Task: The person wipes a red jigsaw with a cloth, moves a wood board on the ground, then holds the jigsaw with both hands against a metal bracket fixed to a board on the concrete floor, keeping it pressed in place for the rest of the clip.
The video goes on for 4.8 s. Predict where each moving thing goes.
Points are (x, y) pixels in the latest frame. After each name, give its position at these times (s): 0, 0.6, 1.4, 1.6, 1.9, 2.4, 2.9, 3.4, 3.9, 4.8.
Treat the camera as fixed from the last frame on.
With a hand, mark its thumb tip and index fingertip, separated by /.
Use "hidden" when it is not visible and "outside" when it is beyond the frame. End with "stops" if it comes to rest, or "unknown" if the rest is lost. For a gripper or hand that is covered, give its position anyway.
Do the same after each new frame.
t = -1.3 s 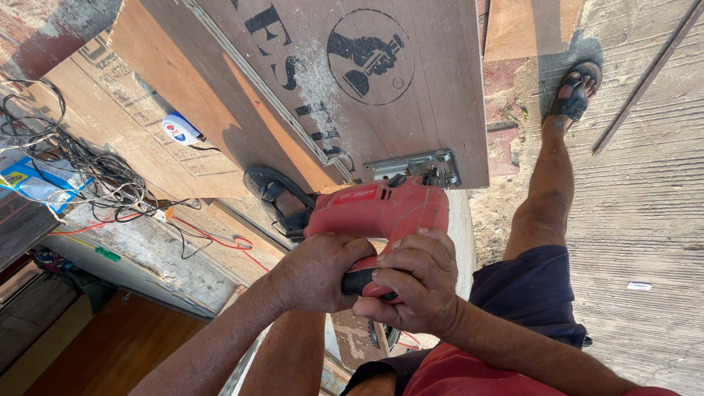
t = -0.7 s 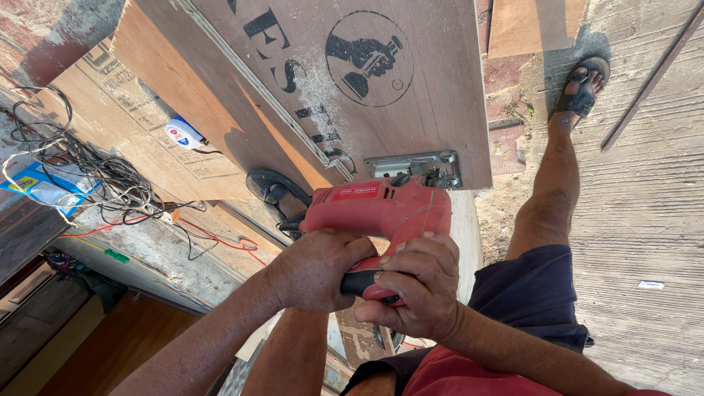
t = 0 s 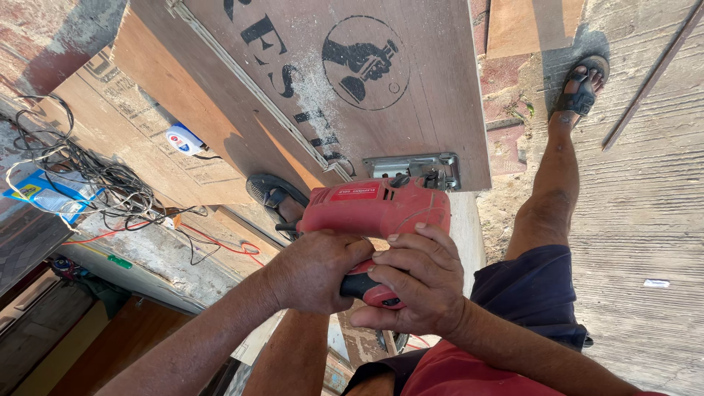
left hand: (346, 300)/(365, 259) (349, 299)/(364, 261) (348, 301)/(367, 260) (351, 301)/(368, 261) (352, 302)/(368, 262) (351, 301)/(370, 259) (359, 303)/(382, 249) (352, 301)/(376, 252) (350, 300)/(369, 253) (348, 293)/(368, 251)
right hand: (349, 323)/(376, 272) (347, 323)/(379, 272) (353, 327)/(383, 274) (353, 326)/(383, 274) (354, 327)/(383, 274) (355, 326)/(385, 273) (353, 322)/(384, 272) (353, 328)/(382, 273) (351, 328)/(380, 272) (372, 318)/(391, 259)

